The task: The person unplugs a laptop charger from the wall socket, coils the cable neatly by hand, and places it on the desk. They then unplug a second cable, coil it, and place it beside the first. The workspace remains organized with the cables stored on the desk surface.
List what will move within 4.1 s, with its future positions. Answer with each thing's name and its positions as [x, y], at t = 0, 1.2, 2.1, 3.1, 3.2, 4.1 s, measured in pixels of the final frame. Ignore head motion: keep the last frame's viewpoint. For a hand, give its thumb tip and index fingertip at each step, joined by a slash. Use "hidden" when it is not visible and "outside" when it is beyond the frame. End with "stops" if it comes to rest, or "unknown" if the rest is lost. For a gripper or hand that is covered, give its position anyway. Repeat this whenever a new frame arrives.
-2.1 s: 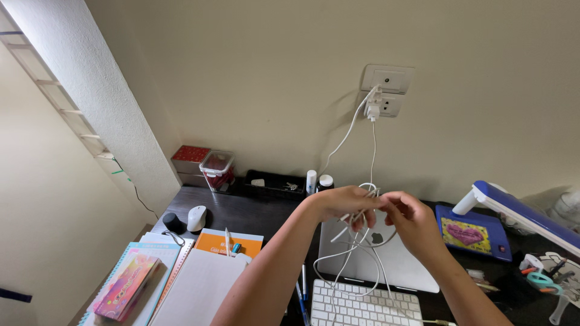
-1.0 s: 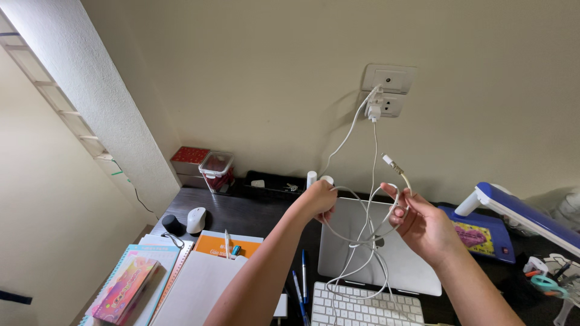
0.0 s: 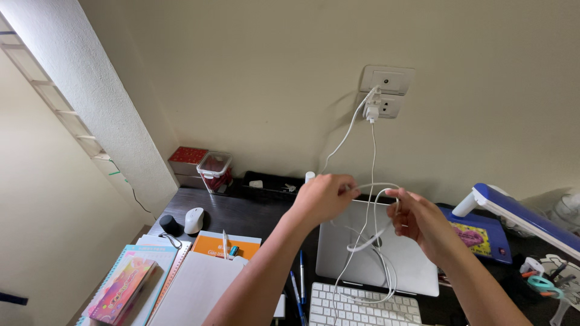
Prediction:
white laptop charging cable: [372, 231] [371, 227] [371, 222] [382, 214] [382, 214] [378, 208]
left hand: [356, 193]/[353, 191] [310, 85]/[329, 102] [376, 152]/[407, 134] [387, 198]/[383, 199] [383, 197]/[381, 199] [368, 199]/[356, 207]
right hand: [399, 193]/[386, 198] [453, 269]/[455, 272] [396, 142]/[385, 142] [385, 152]/[374, 151] [381, 175]/[375, 175] [420, 166]/[444, 204]

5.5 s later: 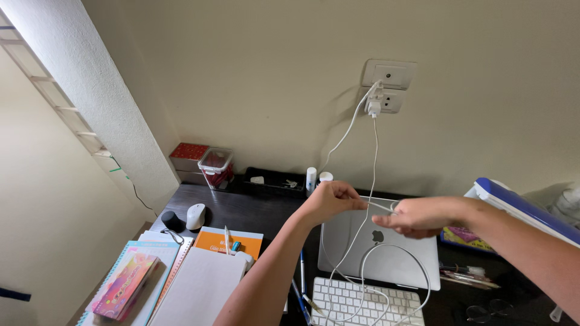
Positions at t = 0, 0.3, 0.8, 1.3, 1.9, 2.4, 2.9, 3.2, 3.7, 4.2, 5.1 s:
white laptop charging cable: [379, 222] [374, 206] [395, 165] [391, 172] [405, 194] [390, 225] [378, 174] [399, 153] [383, 162] [389, 216] [422, 132]
left hand: [365, 204]/[359, 203] [362, 176]/[358, 191] [379, 197]/[367, 199] [363, 196]/[364, 200] [368, 199]/[360, 195] [373, 219]/[373, 215] [368, 189]/[374, 211] [360, 191]/[356, 219] [360, 197]/[358, 209] [358, 211]/[352, 205] [359, 196]/[352, 208]
right hand: [377, 222]/[415, 229] [403, 164]/[424, 201] [442, 105]/[422, 132] [399, 173]/[375, 164] [406, 214]/[433, 207] [392, 229]/[436, 235] [428, 115]/[424, 163] [384, 121]/[378, 148] [355, 170]/[382, 176] [365, 242]/[406, 241] [380, 107]/[378, 138]

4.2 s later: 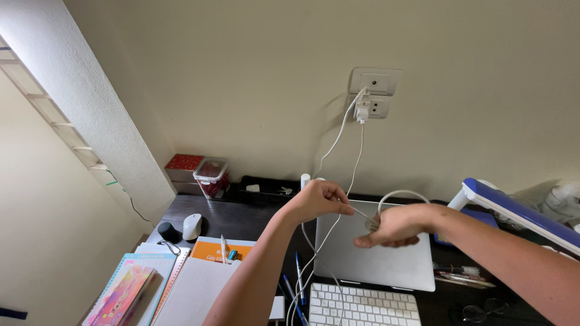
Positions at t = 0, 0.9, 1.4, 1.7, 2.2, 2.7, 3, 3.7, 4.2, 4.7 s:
white laptop charging cable: [379, 216] [405, 134] [370, 186] [361, 218] [381, 145] [393, 154] [384, 182] [381, 159] [388, 163] [375, 204]
left hand: [349, 212]/[344, 207] [350, 197]/[344, 209] [344, 195]/[339, 193] [343, 187]/[333, 190] [356, 193]/[351, 208] [355, 199]/[357, 201] [349, 209]/[343, 204] [347, 184]/[333, 202] [353, 187]/[344, 196] [327, 189]/[325, 182]
right hand: [356, 242]/[396, 239] [361, 112]/[363, 141] [342, 206]/[369, 215] [346, 219]/[383, 231] [437, 91]/[412, 133] [351, 157]/[372, 173] [349, 207]/[386, 212] [419, 111]/[410, 143] [350, 174]/[370, 174] [362, 236]/[388, 236]

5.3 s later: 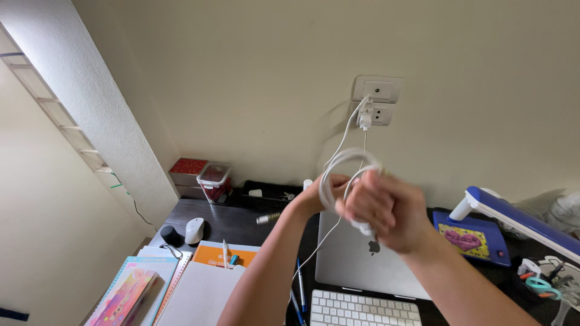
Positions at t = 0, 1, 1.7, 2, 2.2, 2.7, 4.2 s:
white laptop charging cable: [349, 186] [323, 204] [293, 203] [298, 176] [293, 174] [285, 170] [277, 237]
left hand: [359, 184]/[360, 191] [329, 173]/[340, 165] [305, 171]/[294, 177] [290, 159]/[290, 157] [282, 155]/[288, 160] [276, 155]/[281, 156] [265, 220]/[271, 224]
right hand: [376, 166]/[397, 202] [325, 190]/[334, 204] [290, 186]/[291, 193] [295, 158]/[293, 167] [291, 156]/[290, 165] [288, 150]/[283, 164] [297, 226]/[280, 240]

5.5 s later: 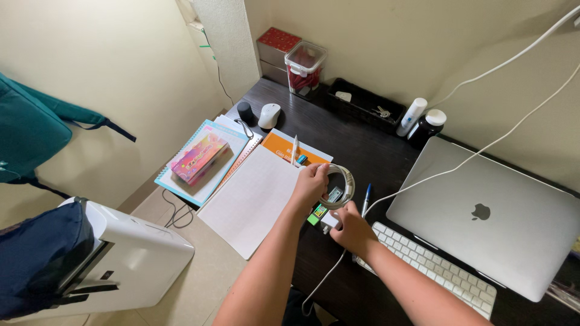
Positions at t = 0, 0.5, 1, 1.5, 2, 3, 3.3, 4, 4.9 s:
white laptop charging cable: [334, 187] [355, 145] [369, 109] [362, 101] [361, 104] [359, 118] [363, 114] [363, 103] [359, 102]
white power adapter block: [331, 220] [363, 147] [388, 108] [381, 104] [380, 99] [377, 103] [377, 110] [382, 107] [385, 110]
left hand: [326, 164]/[332, 172] [349, 124]/[353, 131] [367, 90]/[370, 99] [360, 86]/[362, 93] [358, 91]/[361, 98] [350, 106]/[344, 114] [354, 104]/[347, 109] [363, 102]/[350, 97] [350, 108]/[354, 106]
right hand: [334, 229]/[331, 211] [353, 163]/[364, 147] [375, 130]/[387, 120] [370, 123]/[385, 116] [368, 118]/[379, 112] [367, 117]/[384, 110] [368, 116]/[385, 114] [365, 117]/[372, 118] [361, 118]/[361, 119]

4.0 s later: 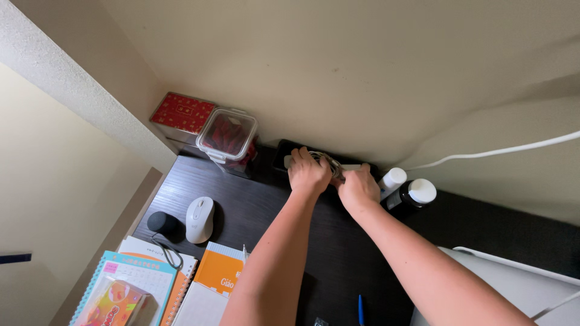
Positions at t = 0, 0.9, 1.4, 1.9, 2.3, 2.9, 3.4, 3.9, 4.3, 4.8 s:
white laptop charging cable: [324, 165] [318, 164] [319, 167] [317, 171] [317, 170] [330, 184] stops
left hand: [323, 158]/[304, 151] [307, 176]/[313, 171] [316, 174]/[309, 174] [314, 192]/[308, 182] [314, 190]/[304, 184] [350, 184]/[349, 167] [445, 262]/[438, 232] outside outside outside
right hand: [332, 182]/[341, 178] [326, 177]/[326, 176] [331, 179]/[330, 174] [321, 188]/[329, 185] [323, 195]/[327, 183] [358, 190]/[359, 168] [455, 275]/[473, 244] outside outside outside

